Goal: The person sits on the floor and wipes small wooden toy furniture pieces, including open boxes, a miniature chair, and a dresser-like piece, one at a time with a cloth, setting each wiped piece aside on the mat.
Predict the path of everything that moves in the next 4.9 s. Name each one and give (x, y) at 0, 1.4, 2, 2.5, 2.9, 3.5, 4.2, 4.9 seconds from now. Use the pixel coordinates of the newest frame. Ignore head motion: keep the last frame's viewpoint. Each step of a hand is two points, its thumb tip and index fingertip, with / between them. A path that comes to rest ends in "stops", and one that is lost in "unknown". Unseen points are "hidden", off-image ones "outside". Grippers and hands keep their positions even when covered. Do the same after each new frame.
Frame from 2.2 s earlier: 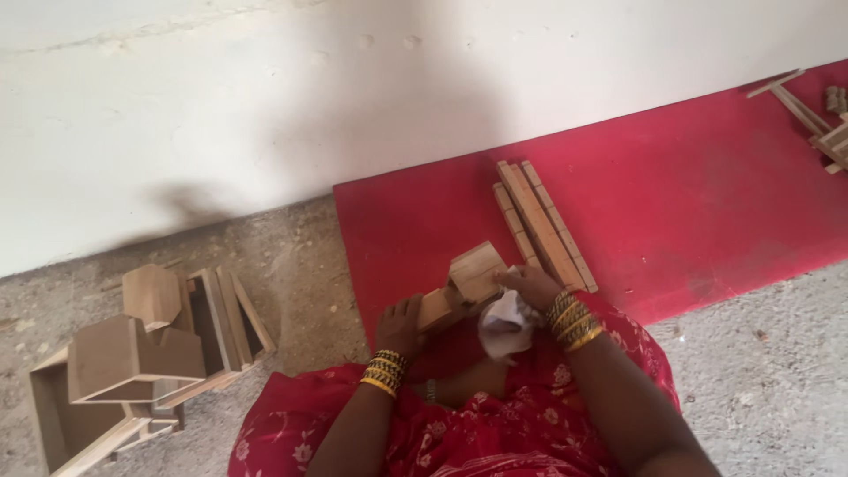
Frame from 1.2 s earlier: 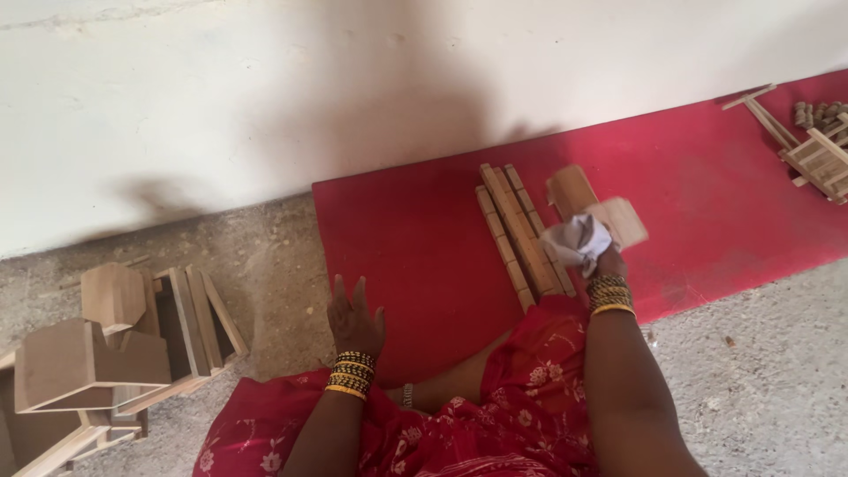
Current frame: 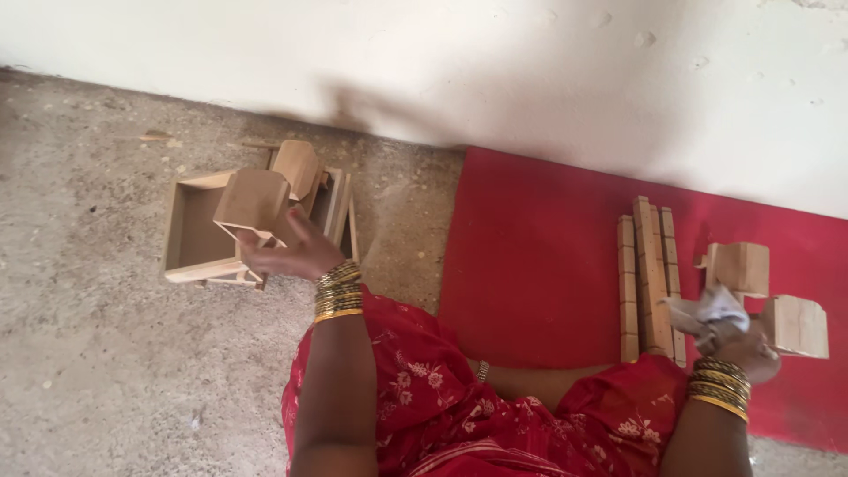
white wiping cloth: (709, 313) (544, 278) (527, 268) (516, 286) (557, 272) (478, 265) (482, 312) (520, 241)
wooden dresser-like toy piece: (266, 199) (483, 259) (487, 256) (481, 256) (492, 259) (497, 261) (492, 269) (502, 284)
left hand: (292, 210)/(242, 231) (466, 242)/(476, 253) (484, 250)/(479, 259) (476, 249)/(472, 261) (452, 233)/(470, 235) (456, 248)/(482, 264) (471, 245)/(485, 263) (483, 282)/(469, 302)
right hand: (745, 305)/(740, 322) (540, 278)/(551, 273) (493, 291)/(504, 276) (503, 304)/(518, 270) (551, 280)/(551, 271) (481, 273)/(478, 245) (489, 316)/(482, 300) (505, 250)/(505, 238)

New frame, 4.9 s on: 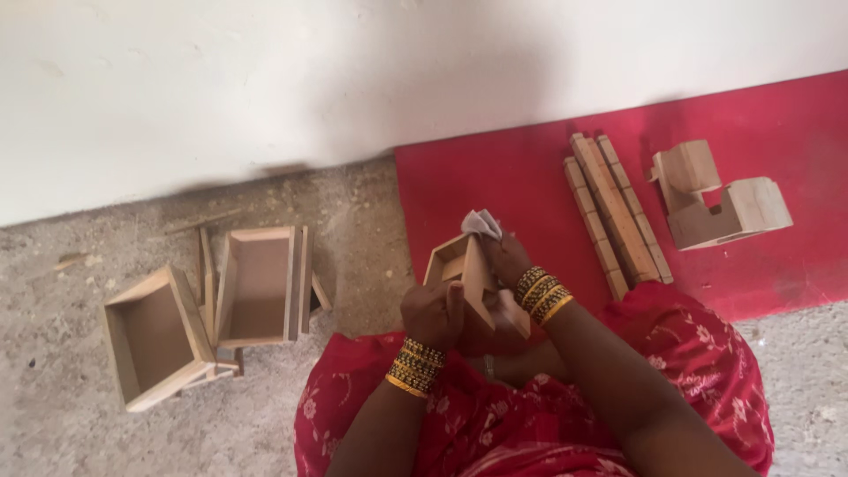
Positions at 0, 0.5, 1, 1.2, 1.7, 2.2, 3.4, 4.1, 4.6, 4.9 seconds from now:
white wiping cloth: (481, 224) (485, 229) (482, 239) (482, 218) (574, 241) (426, 280) (476, 237) (479, 332) (558, 254) (675, 216)
wooden dresser-like toy piece: (473, 282) (476, 288) (473, 294) (476, 291) (462, 277) (453, 257) (430, 275) (471, 269) (524, 278) (595, 239)
left hand: (457, 285)/(452, 306) (469, 299)/(454, 315) (474, 303)/(452, 318) (475, 288)/(446, 306) (419, 254)/(436, 259) (393, 254)/(414, 248) (371, 263)/(382, 259) (437, 271)/(446, 255) (522, 333)/(523, 301) (443, 271)/(450, 256)
right hand: (469, 239)/(466, 226) (480, 248)/(476, 225) (473, 254)/(466, 232) (485, 229)/(473, 232) (592, 233)/(578, 231) (424, 305)/(424, 264) (461, 269)/(477, 226) (495, 295)/(475, 306) (540, 276)/(564, 247) (656, 222)/(665, 215)

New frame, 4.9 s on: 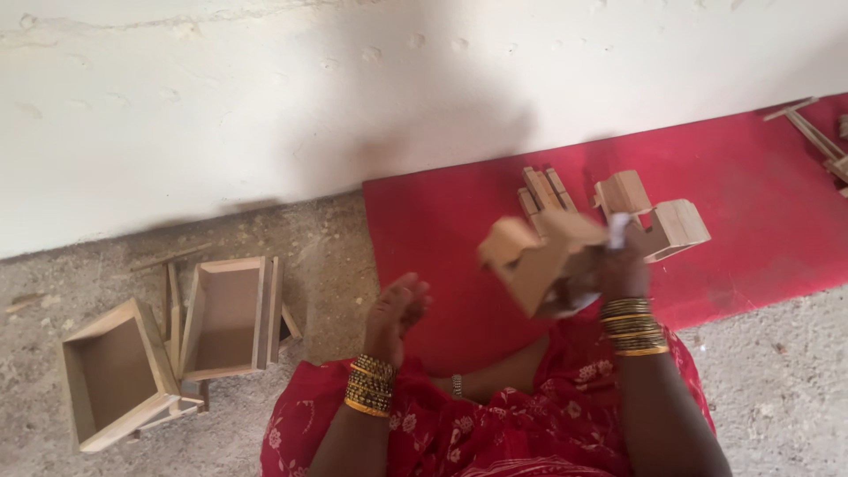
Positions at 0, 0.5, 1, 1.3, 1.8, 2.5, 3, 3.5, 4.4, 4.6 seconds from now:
white wiping cloth: (615, 236) (660, 236) (594, 247) (563, 247) (529, 270) (474, 272) (476, 262) (477, 257) (439, 324) (474, 255)
wooden dresser-like toy piece: (546, 258) (616, 219) (620, 226) stops
shallow open wooden box: (276, 309) (276, 309) (276, 309) (261, 294) (435, 283) (451, 301) (452, 304) (451, 302) (457, 291) (452, 302)
left hand: (407, 294)/(414, 279) (413, 294)/(419, 289) (275, 292)/(224, 291) (258, 303)/(253, 324) (423, 297)/(423, 306) (432, 303)/(445, 337) (427, 301)/(439, 339) (419, 300)/(440, 319) (409, 305)/(440, 331) (413, 303)/(438, 322)
right hand: (599, 242)/(607, 236) (695, 216)/(682, 229) (596, 237)/(601, 234) (570, 236)/(579, 227) (535, 253)/(536, 245) (473, 278)/(463, 269) (474, 264)/(473, 256) (474, 258)/(470, 251) (441, 331)/(431, 331) (472, 263)/(467, 255)

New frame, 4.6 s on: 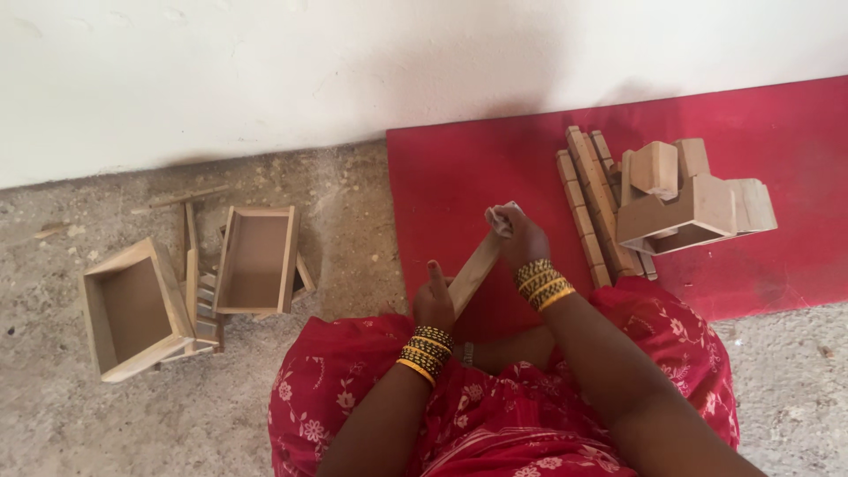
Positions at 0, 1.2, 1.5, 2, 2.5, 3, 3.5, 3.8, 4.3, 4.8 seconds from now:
white wiping cloth: (501, 219) (541, 226) (451, 289) (434, 278) (497, 254) (554, 193) (585, 232) (508, 275) (507, 297) (471, 280)
shallow open wooden box: (474, 273) (482, 256) (471, 238) (460, 240) (435, 230) (489, 252) (511, 290) (500, 297) (503, 302) (508, 301)
left hand: (433, 265)/(456, 285) (437, 260)/(454, 270) (415, 252)/(439, 253) (411, 252)/(446, 259) (400, 257)/(420, 247) (426, 252)/(437, 272) (442, 259)/(449, 246) (455, 261)/(454, 247) (460, 273)/(455, 252) (461, 275)/(459, 251)
right hand: (498, 227)/(494, 218) (542, 227)/(543, 216) (441, 325)/(441, 308) (438, 297)/(431, 288) (498, 268)/(489, 259) (554, 202)/(546, 187) (598, 213)/(575, 210) (524, 252)/(512, 262) (511, 314)/(509, 292) (469, 286)/(463, 271)

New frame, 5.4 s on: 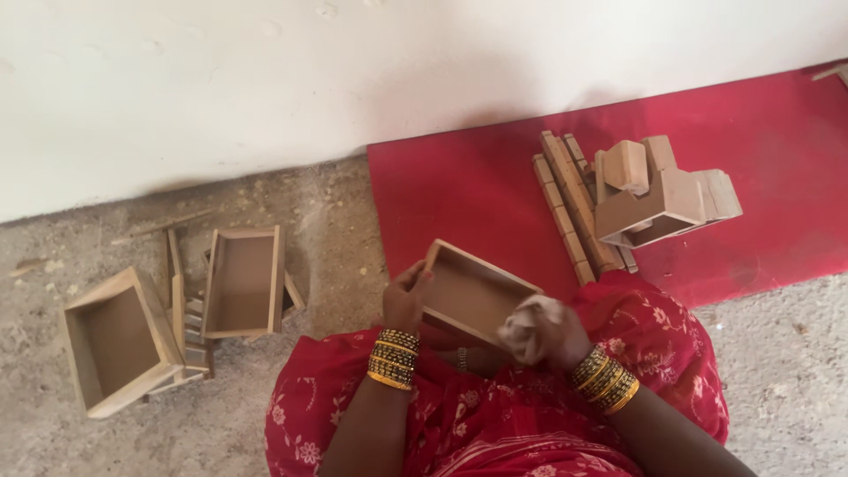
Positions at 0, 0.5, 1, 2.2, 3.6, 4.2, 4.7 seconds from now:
white wiping cloth: (527, 327) (524, 274) hidden (503, 265) (508, 242) (485, 228) (479, 225)
shallow open wooden box: (480, 294) (493, 227) (598, 150) (563, 144) stops
shallow open wooden box: (244, 282) (244, 282) (244, 282) (244, 282) (453, 251) (456, 278) (450, 281)
left hand: (428, 272)/(424, 261) (402, 260)/(392, 247) (428, 270)/(422, 264) (339, 231)/(307, 228) (425, 247)/(434, 271) (429, 269)/(441, 280) (418, 274)/(439, 291)
right hand: (519, 319)/(518, 331) (529, 272)/(524, 271) (574, 187)/(585, 180) (496, 286)/(496, 254) (493, 245)/(503, 234) (481, 240)/(494, 255) (471, 237)/(484, 245)

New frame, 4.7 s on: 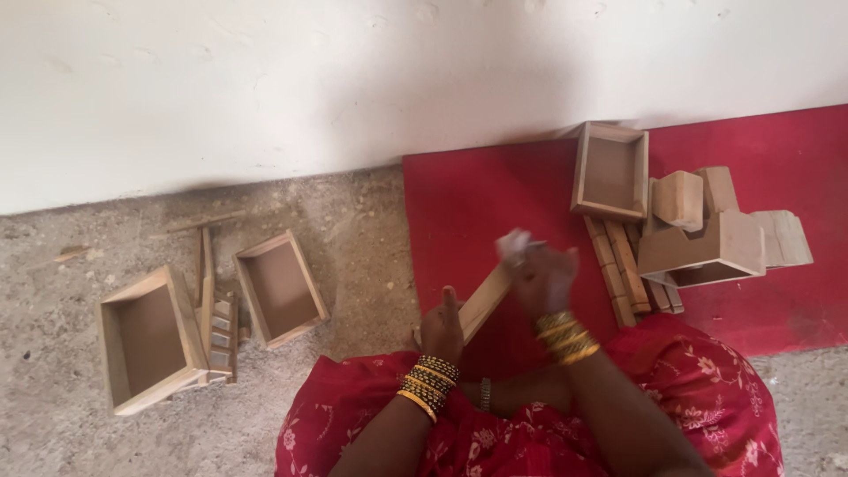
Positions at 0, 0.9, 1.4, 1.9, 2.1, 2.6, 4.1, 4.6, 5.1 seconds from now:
white wiping cloth: (514, 246) (530, 273) (533, 227) (435, 278) (539, 184) (576, 268) (490, 289) (480, 292) (489, 295)
shallow open wooden box: (480, 303) (484, 267) (484, 271) (496, 261) (500, 286) (515, 323) (490, 304) stops
left hand: (447, 292)/(466, 309) (431, 279)/(448, 282) (434, 278)/(456, 278) (433, 285)/(450, 280) (456, 287)/(470, 300) (430, 284)/(440, 285) (465, 294)/(459, 277) stops
right hand: (504, 258)/(517, 268) (517, 279)/(515, 279) (526, 233)/(536, 208) (428, 300)/(430, 267) (535, 192)/(533, 181) (571, 261)/(560, 273) (478, 305)/(481, 308) (468, 302)/(472, 296) (479, 300)/(486, 301)

